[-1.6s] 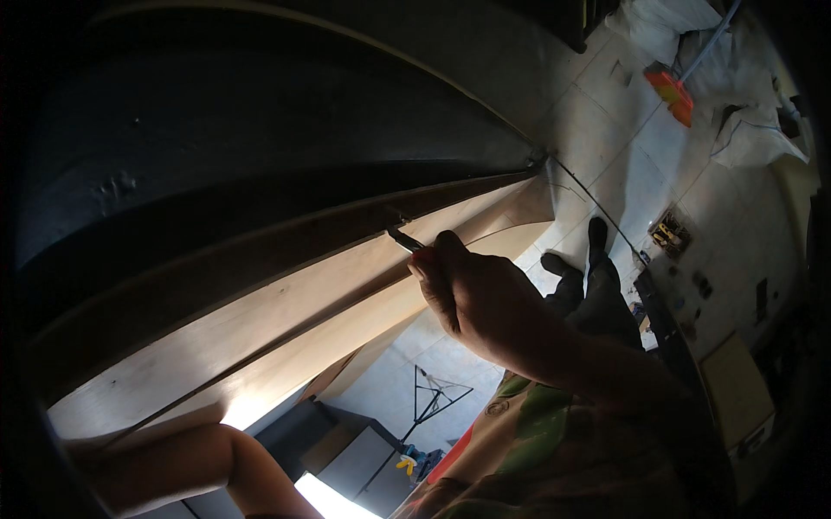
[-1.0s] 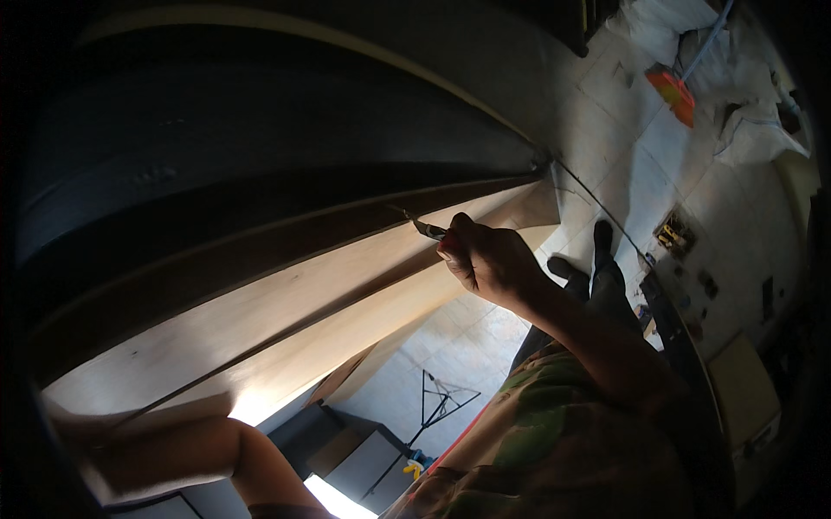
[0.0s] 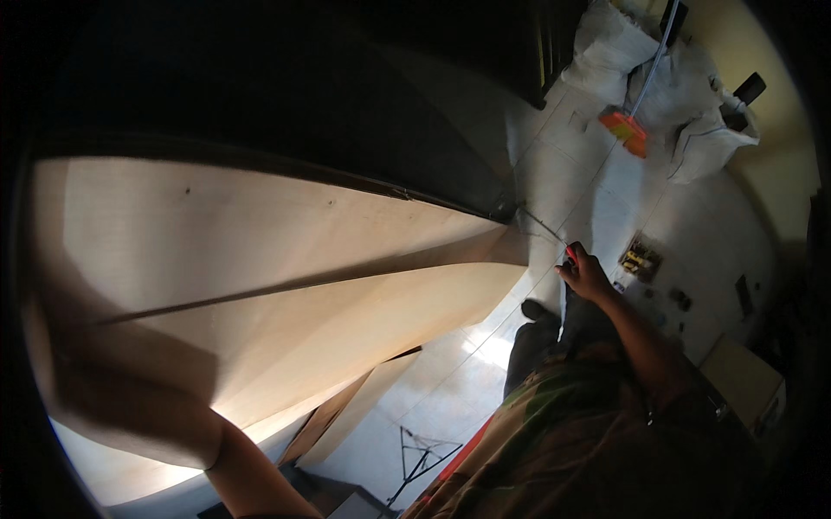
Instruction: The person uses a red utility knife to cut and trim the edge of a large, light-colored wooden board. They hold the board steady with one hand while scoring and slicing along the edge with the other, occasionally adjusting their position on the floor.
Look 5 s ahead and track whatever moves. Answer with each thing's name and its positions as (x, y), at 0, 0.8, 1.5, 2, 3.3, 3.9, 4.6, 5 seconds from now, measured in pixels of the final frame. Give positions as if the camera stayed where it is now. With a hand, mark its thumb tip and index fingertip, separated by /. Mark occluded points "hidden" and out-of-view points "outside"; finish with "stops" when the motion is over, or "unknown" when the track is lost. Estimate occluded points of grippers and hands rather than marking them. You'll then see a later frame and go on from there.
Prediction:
red utility knife: (571, 256) (423, 163) (475, 230) (468, 235) (414, 179) (410, 177) (418, 186) (415, 188)
left hand: (152, 228)/(117, 203) (436, 154)/(423, 143) (384, 166)/(366, 176) (389, 171)/(366, 182) (340, 207)/(310, 180) (339, 202)/(306, 176) (336, 199)/(303, 173) (333, 198)/(299, 171)
right hand: (553, 267)/(563, 255) (408, 189)/(408, 178) (470, 215)/(463, 226) (458, 215)/(459, 226) (414, 198)/(408, 168) (409, 200)/(405, 168) (418, 206)/(413, 175) (417, 207)/(411, 176)

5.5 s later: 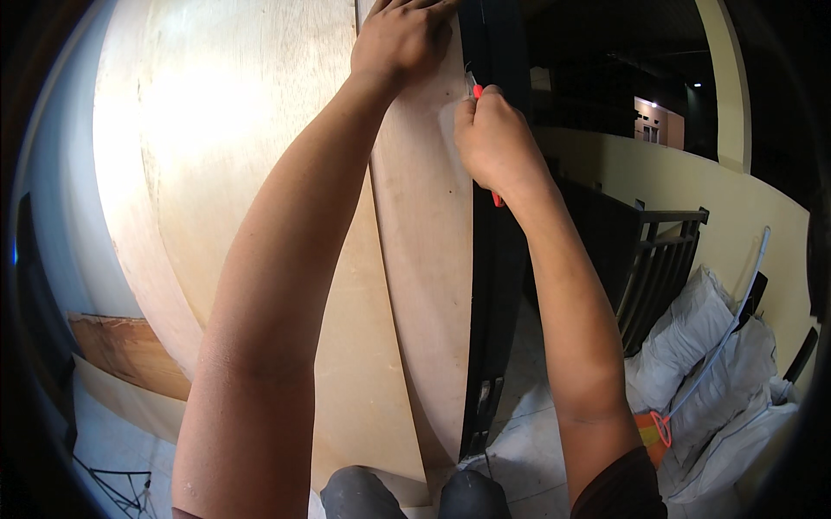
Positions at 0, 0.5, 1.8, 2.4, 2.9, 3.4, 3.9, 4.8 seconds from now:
red utility knife: (479, 100) (480, 116) (483, 256) (479, 258) (475, 259) (486, 108) (473, 100) (475, 120)
right hand: (468, 102)/(480, 111) (466, 122)/(484, 131) (472, 264)/(480, 275) (470, 267)/(480, 276) (465, 266)/(475, 276) (474, 121)/(484, 131) (464, 110)/(477, 119) (462, 132)/(481, 139)

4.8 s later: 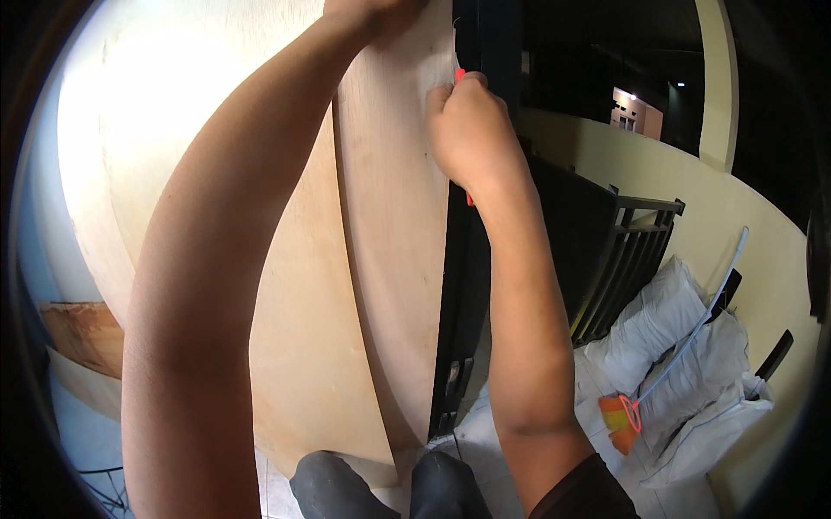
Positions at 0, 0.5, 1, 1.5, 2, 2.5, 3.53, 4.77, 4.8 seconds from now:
red utility knife: (461, 79) (459, 162) (456, 207) (463, 234) (524, 262) (539, 190) (518, 188) (507, 187) (511, 189)
right hand: (446, 89)/(465, 101) (448, 174)/(460, 184) (444, 219)/(453, 229) (450, 242)/(456, 248) (514, 249)/(511, 260) (523, 142)/(518, 181) (510, 146)/(505, 180) (513, 163)/(513, 183) (512, 162)/(515, 181)

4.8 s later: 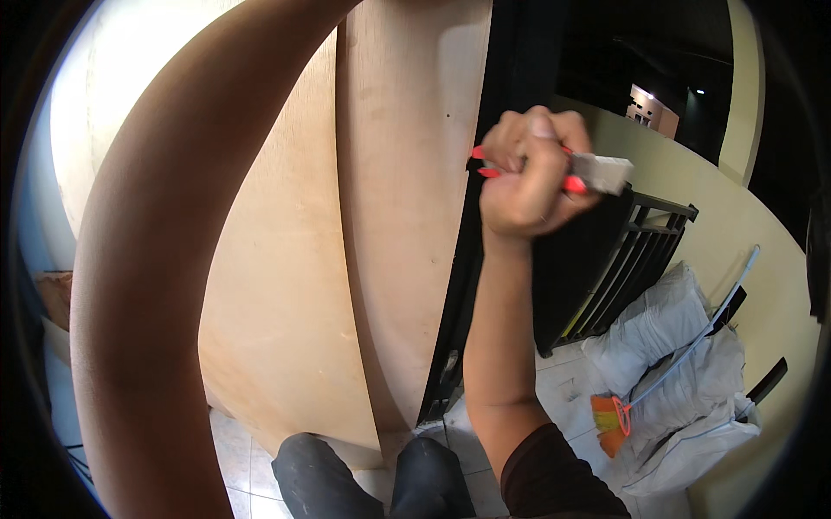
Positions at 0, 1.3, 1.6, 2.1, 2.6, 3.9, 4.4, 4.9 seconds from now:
red utility knife: (552, 167) (637, 194) (606, 206) (615, 213) (539, 141) (565, 148) (601, 194) (518, 170)
right hand: (557, 133)/(557, 158) (642, 143)/(624, 164) (603, 161)/(582, 175) (625, 165)/(608, 181) (553, 131)/(551, 146) (572, 111)/(572, 129) (623, 130)/(609, 140) (483, 134)/(481, 141)

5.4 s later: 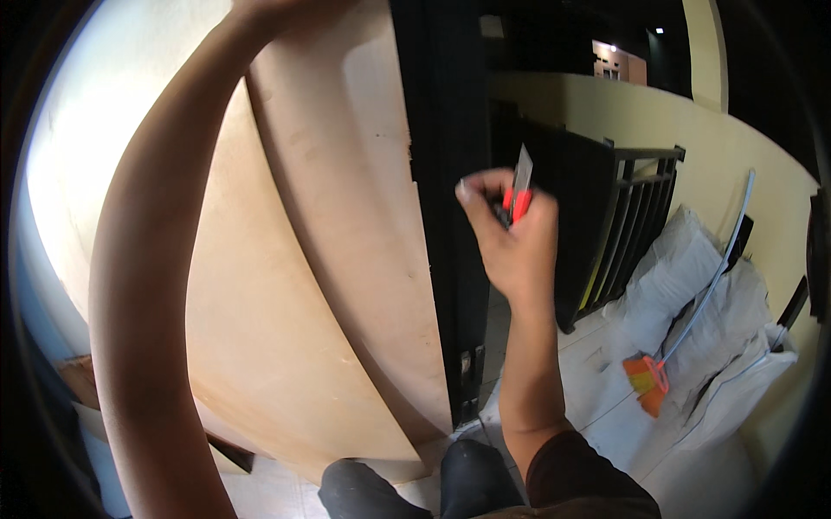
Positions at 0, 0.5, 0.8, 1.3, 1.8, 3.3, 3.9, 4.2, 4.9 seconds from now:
red utility knife: (517, 201) (454, 427) (435, 421) (390, 260) (373, 244) (371, 191) (360, 175) (366, 176) (446, 186)
left hand: outside outside outside outside outside outside outside outside (229, 35)/outside
right hand: (462, 196)/(468, 199) (447, 431)/(447, 422) (441, 396)/(422, 406) (407, 243)/(385, 258) (385, 227)/(362, 247) (390, 181)/(361, 193) (392, 165)/(353, 178) (395, 165)/(360, 178) (401, 146)/(421, 192)

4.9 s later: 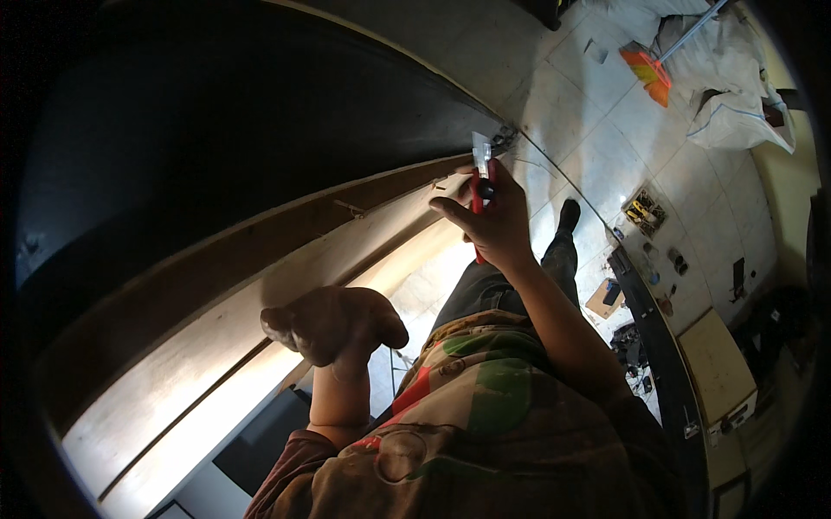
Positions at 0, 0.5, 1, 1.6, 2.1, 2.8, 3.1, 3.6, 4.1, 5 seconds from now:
red utility knife: (483, 193) (511, 151) (394, 229) (396, 225) (388, 233) (414, 208) (422, 197) (527, 205) (447, 169) (468, 204)
thin wood sliver: hidden hidden (360, 213) (360, 213) (360, 213) (363, 204) (366, 185) (377, 180) (373, 186) hidden
left hand: (390, 322)/(359, 310) (385, 328)/(342, 302) (398, 386)/(357, 361) (402, 401)/(361, 370) (394, 406)/(357, 376) (402, 397)/(355, 368) (388, 379)/(341, 351) (256, 339)/(288, 356) (239, 312)/(260, 358) (286, 389)/(315, 385)
right hand: (443, 191)/(462, 183) (487, 163)/(501, 159) (396, 240)/(407, 219) (391, 239)/(401, 207) (388, 246)/(398, 212) (407, 216)/(422, 196) (421, 206)/(431, 190) (513, 207)/(523, 197) (420, 178)/(425, 181) (463, 217)/(473, 200)

